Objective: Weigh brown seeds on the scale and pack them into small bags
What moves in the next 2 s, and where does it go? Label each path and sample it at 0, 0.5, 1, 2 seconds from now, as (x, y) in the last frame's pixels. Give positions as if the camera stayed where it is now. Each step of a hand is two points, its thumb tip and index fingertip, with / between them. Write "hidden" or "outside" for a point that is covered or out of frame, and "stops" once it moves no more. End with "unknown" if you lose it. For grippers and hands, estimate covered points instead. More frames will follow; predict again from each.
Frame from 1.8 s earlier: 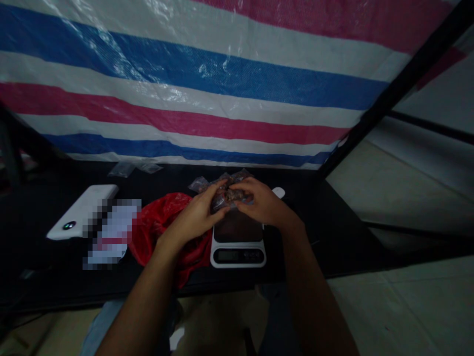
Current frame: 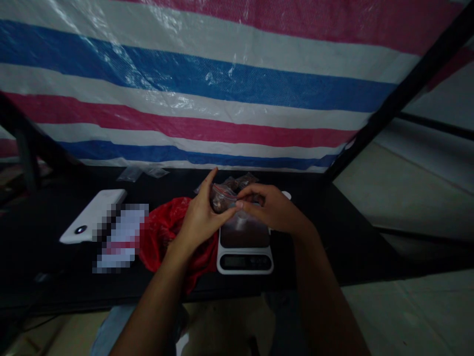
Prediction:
left hand: (237, 207)/(216, 168) (235, 205)/(208, 165) (221, 189)/(221, 188) (222, 193)/(222, 195)
right hand: (239, 205)/(236, 202) (236, 195)/(236, 200) (236, 191)/(234, 195) (224, 193)/(224, 198)

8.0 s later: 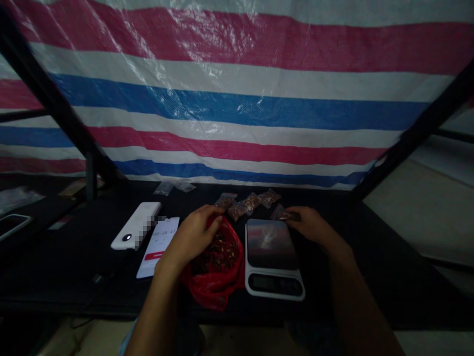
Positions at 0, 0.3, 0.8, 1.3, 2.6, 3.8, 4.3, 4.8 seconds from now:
small clear zip bag: (280, 213) (269, 202) (243, 211) (240, 219) (210, 235) (209, 232) (224, 216) (287, 195)
left hand: (221, 217)/(227, 214) (230, 210)/(232, 210) (238, 222)/(236, 221) (238, 231)/(239, 221) (210, 248)/(211, 224) (213, 241)/(211, 207) (215, 229)/(207, 194) (232, 217)/(231, 209)
right hand: (289, 218)/(283, 215) (279, 207)/(273, 195) (249, 220)/(248, 217) (244, 230)/(248, 239) (219, 231)/(219, 237) (213, 255)/(212, 218) (226, 235)/(226, 206) (287, 206)/(288, 197)

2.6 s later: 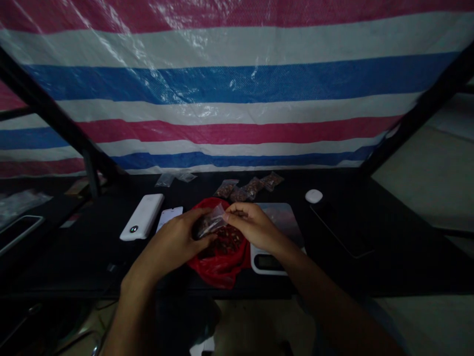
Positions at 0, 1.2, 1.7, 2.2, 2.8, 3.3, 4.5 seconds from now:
small clear zip bag: (213, 222) (211, 219) (225, 202) (290, 176) (295, 193) hidden (290, 196)
small clear zip bag: (254, 186) (254, 186) (254, 186) (254, 186) (260, 181) (263, 171) (221, 214)
left hand: (213, 233)/(213, 211) (215, 226)/(211, 194) (215, 214)/(204, 180) (233, 202)/(231, 194) (252, 190)/(254, 192) (253, 171)/(252, 173) (231, 223)/(233, 208)
right hand: (221, 216)/(221, 222) (217, 239)/(213, 204) (228, 219)/(226, 191) (290, 187)/(290, 178) (299, 179)/(300, 175) (287, 175)/(282, 184) (240, 205)/(242, 218)

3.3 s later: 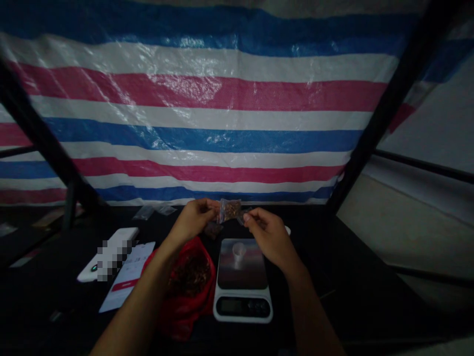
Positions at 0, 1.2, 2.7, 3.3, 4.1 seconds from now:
small clear zip bag: (230, 210) (181, 251) (168, 260) (174, 253) (172, 251)
left hand: (221, 209)/(222, 210) (191, 260)/(196, 244) (170, 264)/(177, 239) (172, 244)/(185, 229) (168, 238)/(182, 225)
right hand: (244, 215)/(242, 222) (203, 242)/(203, 256) (175, 285)/(176, 241) (180, 272)/(180, 234) (177, 267)/(177, 229)

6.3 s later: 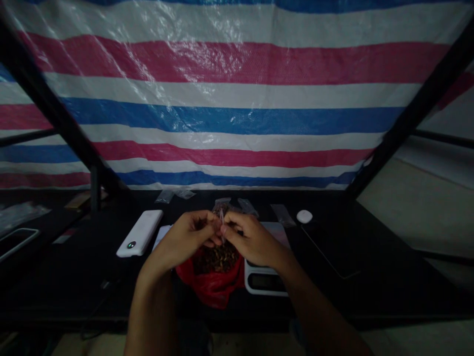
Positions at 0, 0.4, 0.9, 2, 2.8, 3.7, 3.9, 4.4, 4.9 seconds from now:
small clear zip bag: (222, 223) (221, 222) (218, 224) (207, 234) (211, 226) (267, 196) (263, 207) stops
small clear zip bag: (233, 214) (233, 214) (233, 214) (233, 214) (233, 214) (233, 214) (235, 212) (232, 203) (222, 206)
left hand: (225, 229)/(221, 232) (216, 225)/(214, 231) (225, 240)/(222, 210) (210, 239)/(213, 217) (166, 203)/(162, 189) (227, 214)/(231, 209) (234, 219)/(238, 211) (228, 198)/(227, 198) (221, 207)/(218, 205)
right hand: (222, 229)/(227, 238) (226, 227)/(231, 235) (231, 219)/(231, 225) (211, 255)/(206, 226) (212, 244)/(210, 215) (265, 204)/(270, 194) (272, 197)/(274, 191) (252, 205)/(249, 203) (232, 216)/(233, 209)

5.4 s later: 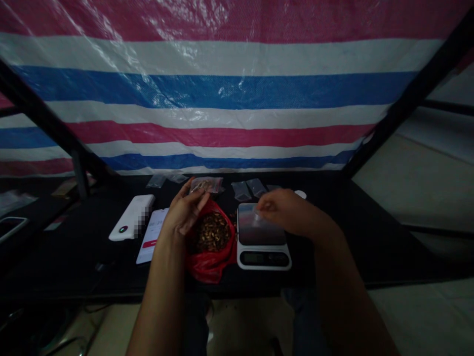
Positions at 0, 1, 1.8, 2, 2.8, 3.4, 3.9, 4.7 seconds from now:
small clear zip bag: (207, 185) (193, 190) (192, 219) (189, 216) (191, 213) (191, 217) stops
left hand: (204, 190)/(197, 177) (192, 187)/(194, 183) (199, 209)/(195, 210) (197, 209)/(191, 208) (199, 204)/(204, 204) (200, 202)/(202, 201) (199, 200)/(201, 200) (193, 204)/(191, 196)
right hand: (263, 214)/(257, 217) (236, 234)/(233, 233) (230, 232)/(228, 230) (232, 229)/(228, 230) (235, 226)/(232, 229) (240, 224)/(231, 224) (231, 217)/(228, 223) (239, 218)/(235, 223)

